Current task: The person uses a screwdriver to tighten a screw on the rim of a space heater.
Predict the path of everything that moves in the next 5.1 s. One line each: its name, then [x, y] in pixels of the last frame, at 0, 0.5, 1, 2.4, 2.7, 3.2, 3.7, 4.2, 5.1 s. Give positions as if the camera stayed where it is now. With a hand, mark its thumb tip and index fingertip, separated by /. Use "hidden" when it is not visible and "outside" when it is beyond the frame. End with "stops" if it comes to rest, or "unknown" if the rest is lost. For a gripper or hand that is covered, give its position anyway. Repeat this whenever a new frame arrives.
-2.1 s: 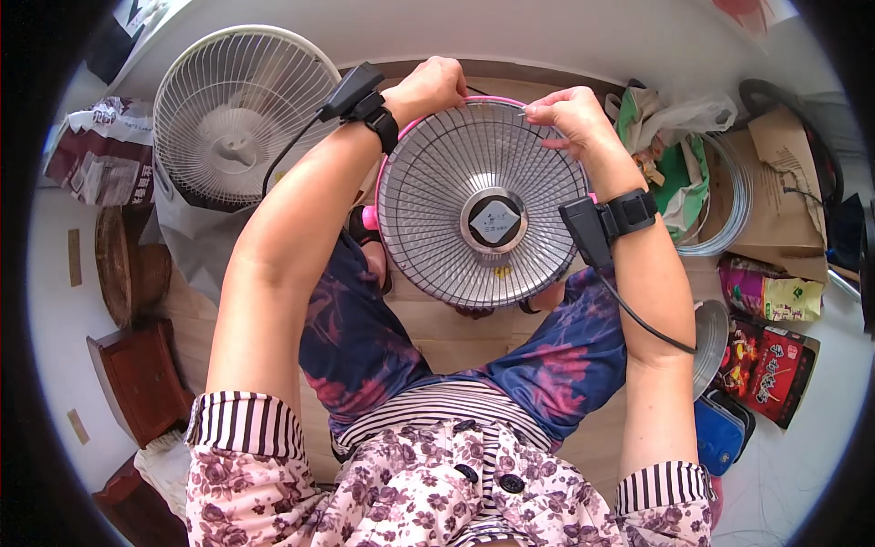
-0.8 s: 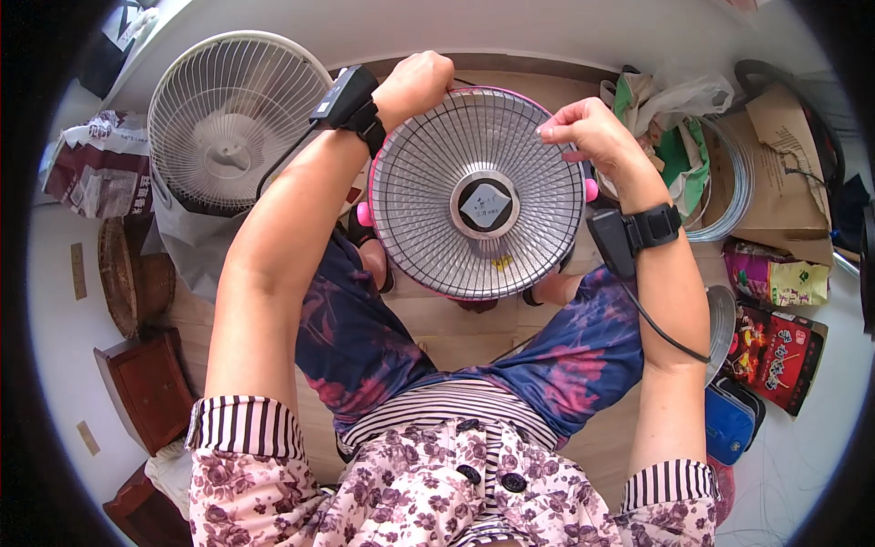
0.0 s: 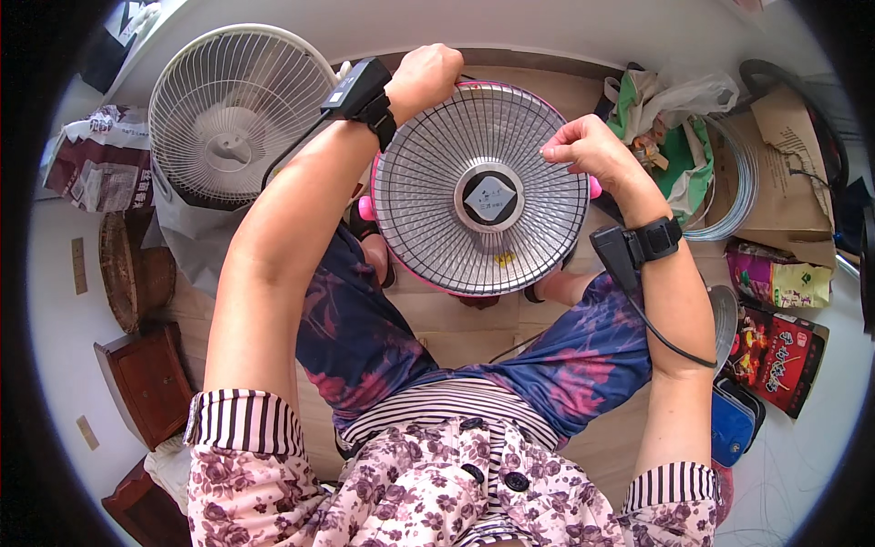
left hand: [446, 76]/[446, 73] [448, 73]/[449, 73] [449, 74]/[450, 75] [458, 74]/[460, 74] [458, 82]/[458, 79] [453, 83]/[455, 80] [451, 78]/[458, 76] [454, 79]/[462, 78] [495, 54]/[496, 55]
right hand: [545, 150]/[550, 151] [550, 149]/[554, 149] [548, 143]/[551, 144] [549, 127]/[548, 130] [544, 126]/[543, 129] [543, 130]/[544, 136] [547, 126]/[548, 128] [537, 96]/[538, 96] [501, 60]/[502, 62]

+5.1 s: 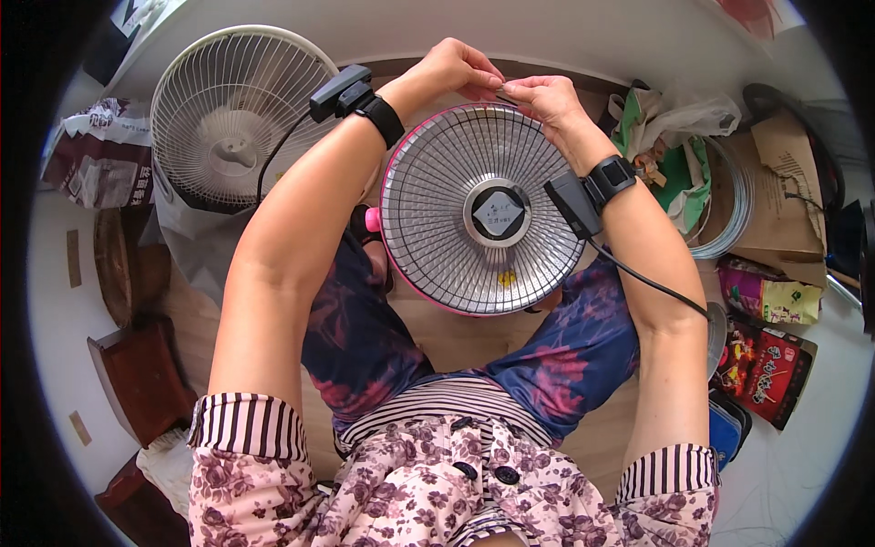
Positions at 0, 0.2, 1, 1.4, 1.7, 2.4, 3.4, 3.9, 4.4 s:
left hand: [500, 76]/[500, 76] [503, 79]/[502, 78] [486, 90]/[488, 89] [486, 94]/[487, 90] [488, 96]/[488, 89] [482, 67]/[483, 63] [469, 61]/[470, 59] [438, 60]/[438, 56] [449, 69]/[449, 65]
right hand: [505, 82]/[506, 83] [505, 82]/[507, 83] [521, 82]/[520, 82] [520, 83]/[518, 83] [523, 82]/[524, 83] [571, 72]/[570, 79] [593, 230]/[584, 226] [520, 301]/[519, 299] [469, 321]/[471, 303]

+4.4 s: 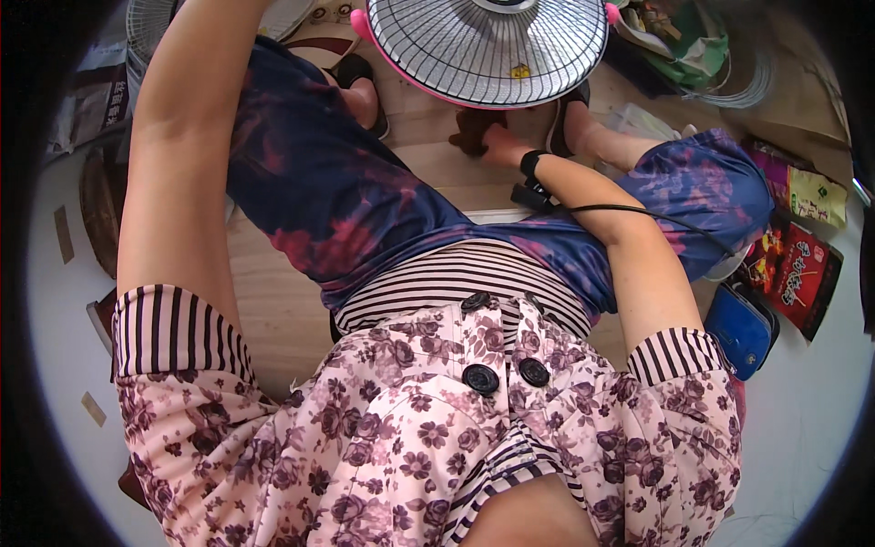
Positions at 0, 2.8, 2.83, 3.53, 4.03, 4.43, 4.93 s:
red and black screwdriver: hidden hidden hidden [526, 78] [563, 78] [599, 79] [650, 86]
right hand: [483, 159]/[483, 138] [550, 123]/[550, 118] [550, 121]/[551, 116] [563, 61]/[563, 60] [524, 86]/[525, 89] [543, 72]/[537, 76] [632, 57]/[640, 73]

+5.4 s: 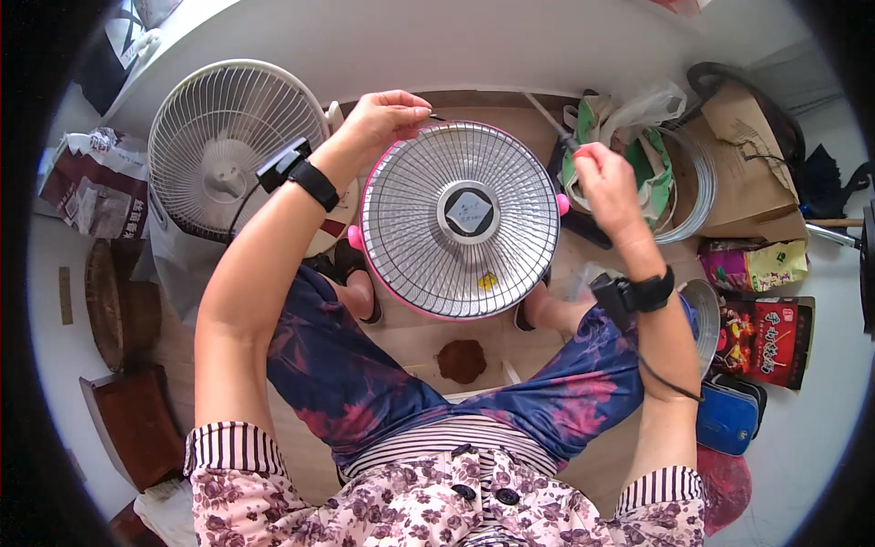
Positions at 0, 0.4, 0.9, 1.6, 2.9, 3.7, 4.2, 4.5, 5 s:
red and black screwdriver: [569, 141] [510, 160] [495, 153] [492, 152] [480, 175] [490, 140] [490, 142] [491, 139] [497, 150]
small metal screw: [432, 115] [437, 108] [436, 110] [444, 108] [402, 58] [442, 78] [444, 78] [441, 80] [452, 115]
left hand: [425, 104]/[428, 104] [430, 103]/[434, 99] [428, 104]/[431, 102] [440, 104]/[441, 97] [394, 55]/[394, 50] [438, 78]/[416, 47] [439, 78]/[417, 48] [438, 79]/[418, 49] [448, 111]/[448, 102]
right hand: [580, 153]/[581, 152] [517, 174]/[522, 164] [501, 168]/[507, 158] [499, 167]/[504, 158] [487, 192]/[487, 194] [494, 160]/[497, 158] stops

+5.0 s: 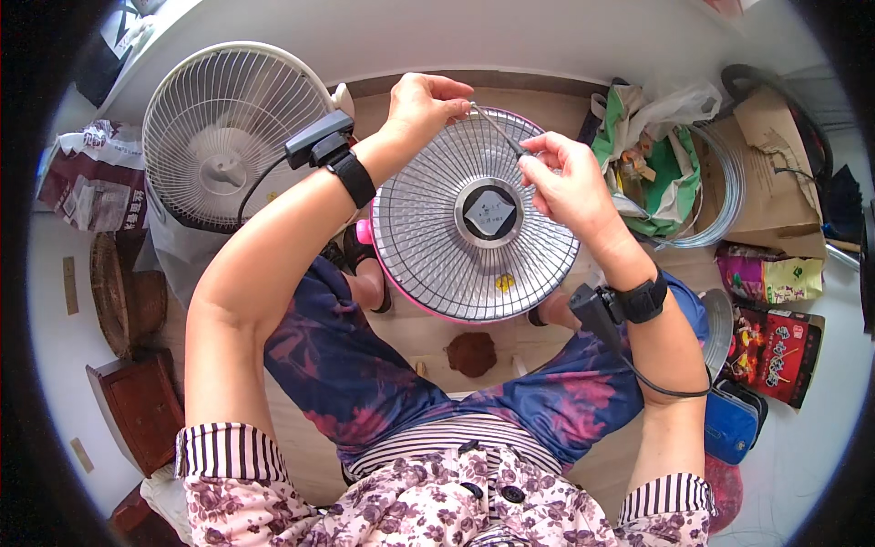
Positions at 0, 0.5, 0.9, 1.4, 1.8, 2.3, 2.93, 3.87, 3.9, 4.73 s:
red and black screwdriver: [521, 150] [518, 105] [517, 78] [517, 62] [505, 61] [515, 70] [512, 74] [505, 85] stops
left hand: [466, 99]/[468, 88] [468, 85]/[473, 81] [468, 89]/[467, 83] [466, 105]/[466, 97] [462, 105]/[460, 94] [463, 108]/[467, 101] [461, 101]/[469, 102] [456, 99]/[468, 100] [455, 98]/[468, 98] [448, 101]/[457, 102]
right hand: [524, 159]/[521, 152] [523, 114]/[514, 92] [521, 72]/[520, 69] [505, 67]/[502, 65] [491, 57]/[493, 59] [503, 62]/[502, 66] [500, 69]/[498, 75] [493, 80]/[489, 84] stops

